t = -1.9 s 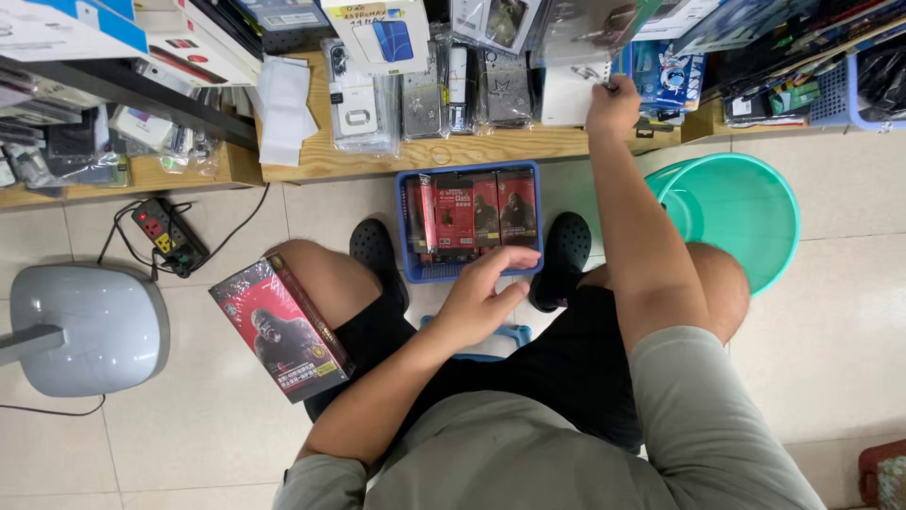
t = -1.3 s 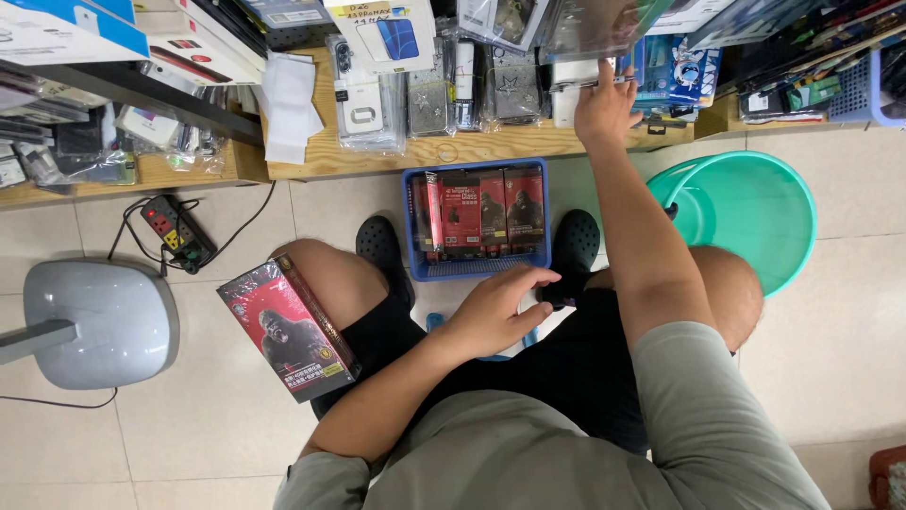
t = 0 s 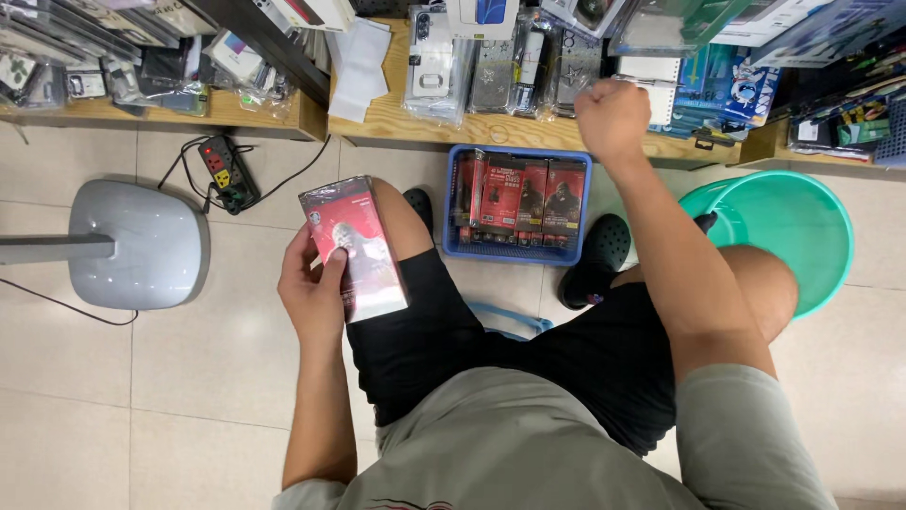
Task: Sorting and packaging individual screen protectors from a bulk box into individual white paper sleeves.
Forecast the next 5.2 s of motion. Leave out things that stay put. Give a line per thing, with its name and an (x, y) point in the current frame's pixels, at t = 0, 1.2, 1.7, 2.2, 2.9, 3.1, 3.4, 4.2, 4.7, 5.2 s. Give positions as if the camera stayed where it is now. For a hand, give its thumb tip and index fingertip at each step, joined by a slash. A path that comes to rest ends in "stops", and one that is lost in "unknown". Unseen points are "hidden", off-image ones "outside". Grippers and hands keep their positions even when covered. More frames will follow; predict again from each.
red gorilla screen protector box: (354, 248) (500, 139) (493, 162) (514, 161) (529, 152) (526, 159) (516, 163) (486, 82) (481, 75) (454, 82)
white plastic-wrapped accessory packs: (433, 71) (437, 60) (447, 64) (439, 71) (442, 68) (443, 73) (477, 72) stops
grey patterned phone cases in plastic: (491, 74) (491, 74) (491, 74) (509, 62) (532, 75) stops
left hand: (339, 252)/(317, 220) (447, 60)/(405, 40) (478, 59)/(437, 21) (530, 106)/(525, 72) (469, 63)/(456, 61) (447, 72)/(410, 68) (470, 79)/(452, 60) (448, 97)/(435, 90) (480, 190)/(474, 160) (412, 130)/(394, 121)
right hand: (595, 105)/(607, 119) (506, 172)/(502, 161) (509, 206)/(495, 180) (525, 207)/(514, 181) (540, 197)/(528, 183) (539, 198)/(529, 186) (529, 200)/(519, 186) (494, 96)/(492, 90) (494, 95)/(511, 82) (467, 119)/(476, 112)

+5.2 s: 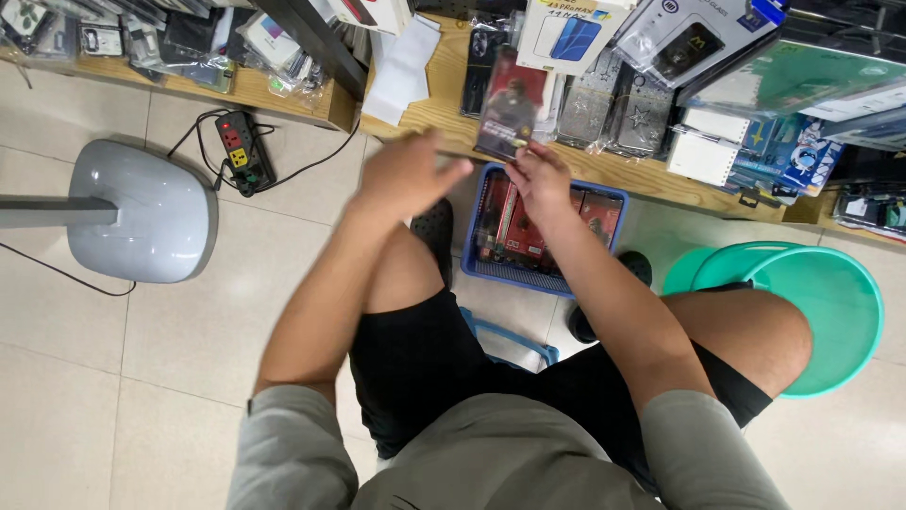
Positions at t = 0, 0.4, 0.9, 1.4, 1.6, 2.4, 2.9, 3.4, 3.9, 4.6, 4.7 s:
red gorilla screen protector box: (511, 106) (411, 95) (390, 71) (404, 80) stops
red gorilla screen protector box: (524, 227) (524, 227) (524, 227) (537, 216) (542, 217) (609, 195) (566, 230) (568, 224) (575, 254) (564, 231) (570, 234)
dark grey cleaning cloth: (729, 286) (729, 286) (729, 286) (729, 286) (729, 286) (729, 286) (729, 286) (729, 286) (840, 201) (656, 194) (651, 201)
left hand: (470, 173)/(449, 152) (408, 126)/(397, 112) (392, 102)/(369, 94) (396, 175)/(395, 159) (407, 235)/(407, 210) (613, 242)/(589, 154) (565, 220)/(614, 204) (567, 214)/(607, 193) (561, 253)/(642, 217) (537, 249)/(614, 196) (560, 241)/(611, 192)
right hand: (518, 148)/(527, 140) (451, 184)/(455, 165) (520, 223)/(524, 214) (512, 222)/(562, 208) (519, 227)/(566, 214) (570, 277)/(669, 180) (877, 368)/(880, 362) (763, 343)/(776, 332) (898, 263)/(889, 200) (686, 238)/(667, 224) (685, 243)/(666, 229)

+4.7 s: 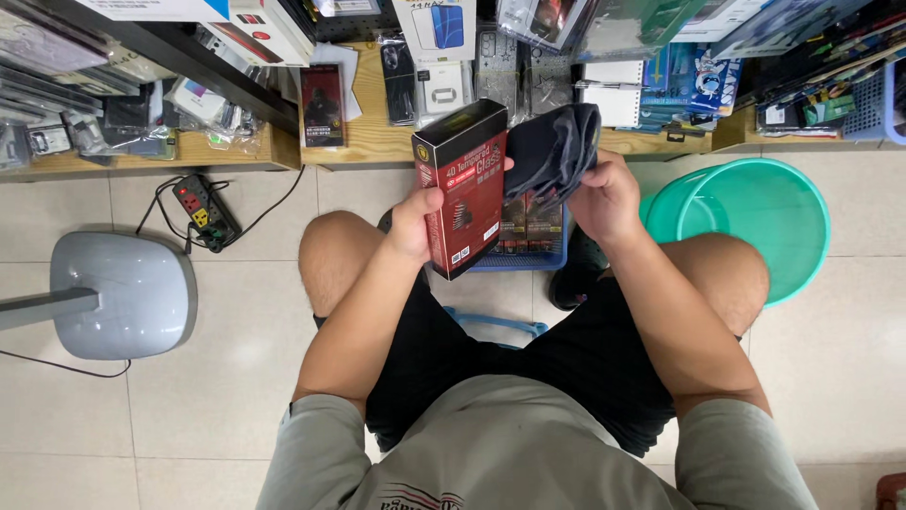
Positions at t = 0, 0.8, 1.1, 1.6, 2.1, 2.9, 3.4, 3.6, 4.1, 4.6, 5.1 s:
red gorilla screen protector box: (464, 188) (441, 190) (436, 188) (489, 239) (465, 222) (492, 205) (504, 253) (491, 246) (455, 163) (483, 186) (458, 183)
dark grey cleaning cloth: (553, 150) (531, 175) (521, 167) (535, 255) (517, 250) (547, 161) (480, 186) (484, 192) (462, 265) (588, 149) (487, 164)
left hand: (440, 190)/(483, 140) (434, 217)/(451, 138) (413, 217)/(428, 132) (452, 289)/(514, 190) (453, 259)/(485, 176) (457, 163)/(501, 157) (454, 160)/(515, 157) (452, 157)/(522, 157) (389, 134)/(480, 121) (442, 165)/(482, 132) (419, 164)/(474, 135)
right hand: (590, 178)/(569, 170) (562, 155)/(557, 157) (563, 177)/(555, 160) (558, 216)/(501, 175) (512, 226)/(493, 209) (525, 189)/(550, 185) (470, 231)/(458, 165) (475, 263)/(459, 186) (463, 311)/(439, 276) (630, 160)/(605, 144) (474, 223)/(474, 167)

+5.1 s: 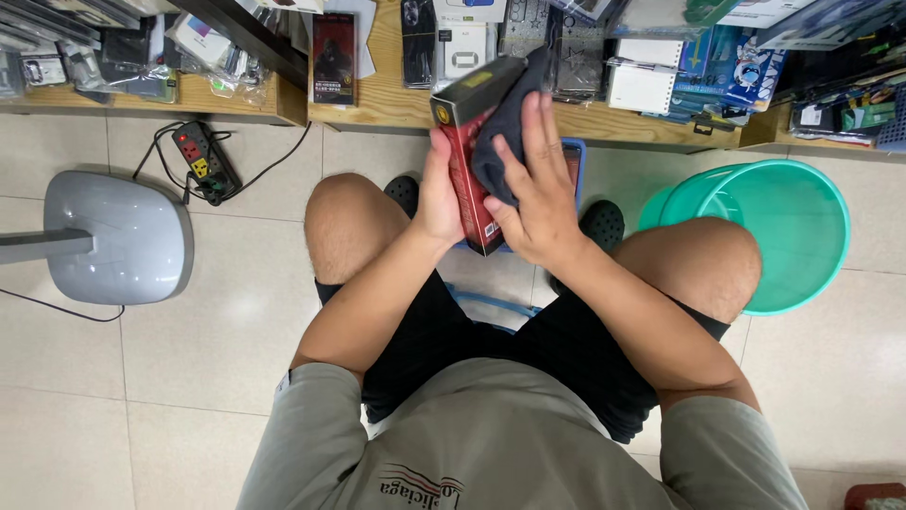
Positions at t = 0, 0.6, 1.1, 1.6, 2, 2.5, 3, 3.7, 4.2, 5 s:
red gorilla screen protector box: (477, 156) (440, 142) (514, 190) (436, 118) (441, 116) (518, 175) (469, 135) (511, 220) (449, 125) (507, 167)
dark grey cleaning cloth: (510, 139) (526, 200) (547, 133) (489, 196) (538, 212) (561, 111) (528, 167) (538, 126) (471, 208) (560, 124)
left hand: (438, 131)/(501, 104) (388, 99)/(410, 42) (508, 132)/(481, 80) (388, 70)/(368, 37) (403, 74)/(374, 47) (514, 142)/(520, 131) (420, 104)/(501, 76) (508, 153)/(526, 102) (388, 98)/(424, 43) (492, 154)/(501, 92)
right hand: (492, 202)/(500, 141) (557, 185)/(544, 199) (544, 180)/(552, 117) (490, 230)/(486, 185) (552, 204)/(543, 192) (563, 158)/(576, 102) (529, 195)/(527, 154) (529, 210)/(530, 148) (452, 282)/(438, 237) (595, 158)/(584, 122)

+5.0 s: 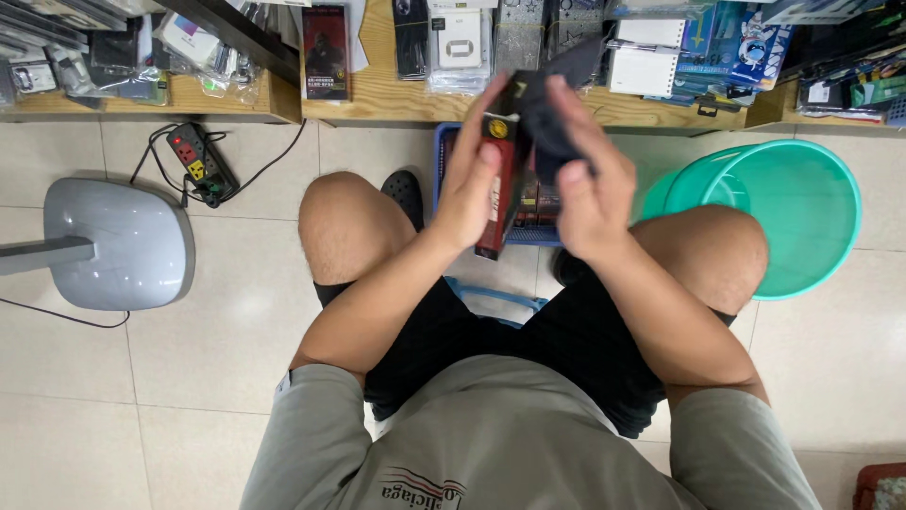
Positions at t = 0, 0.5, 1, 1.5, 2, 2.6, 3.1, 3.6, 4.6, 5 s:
red gorilla screen protector box: (503, 163) (443, 134) (454, 128) (494, 184) (452, 145) (475, 160) (482, 190) (405, 131) (442, 127) (449, 134)
dark grey cleaning cloth: (556, 116) (473, 166) (524, 171) (503, 113) (468, 171) (537, 176) (482, 140) (471, 188) (525, 137) (572, 134)
left hand: (486, 151)/(494, 85) (397, 94)/(419, 47) (441, 102)/(402, 46) (477, 111)/(476, 73) (440, 91)/(429, 80) (479, 103)/(456, 73) (474, 100)/(468, 97) (348, 66)/(380, 77) (359, 101)/(443, 68) (363, 99)/(413, 36)
right hand: (593, 151)/(582, 112) (472, 212)/(468, 162) (552, 147)/(532, 145) (496, 158)/(497, 111) (469, 215)/(458, 181) (559, 161)/(552, 137) (481, 189)/(472, 159) (480, 237)/(468, 224) (517, 195)/(507, 172) (608, 104)/(598, 96)

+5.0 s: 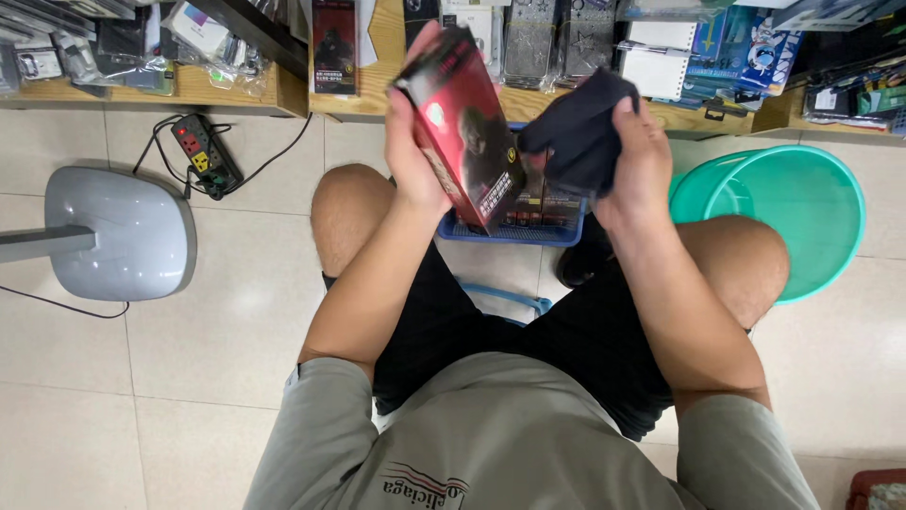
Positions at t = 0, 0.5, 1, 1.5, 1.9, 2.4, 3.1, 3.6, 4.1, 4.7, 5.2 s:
red gorilla screen protector box: (462, 130) (521, 167) (501, 205) (496, 192) (534, 188) (512, 188) (463, 130) (413, 108) (454, 116) (508, 171) (405, 102)
dark grey cleaning cloth: (582, 135) (601, 128) (543, 197) (529, 206) (581, 152) (598, 140) (476, 192) (528, 192) (548, 179) (543, 132) (512, 189)
left hand: (378, 92)/(429, 31) (507, 219)/(523, 104) (545, 238)/(540, 139) (544, 226)/(533, 115) (540, 261)/(542, 125) (470, 123)/(533, 108) (399, 89)/(470, 77) (311, 84)/(403, 33) (370, 85)/(427, 61) (500, 130)/(500, 111) (330, 80)/(354, 57)
right hand: (619, 105)/(609, 97) (640, 100)/(602, 96) (559, 265)/(522, 233) (534, 278)/(515, 236) (592, 168)/(571, 148) (614, 155)/(597, 180) (450, 279)/(454, 206) (519, 214)/(515, 181) (537, 181)/(538, 170) (535, 161)/(557, 106) (507, 209)/(500, 166)

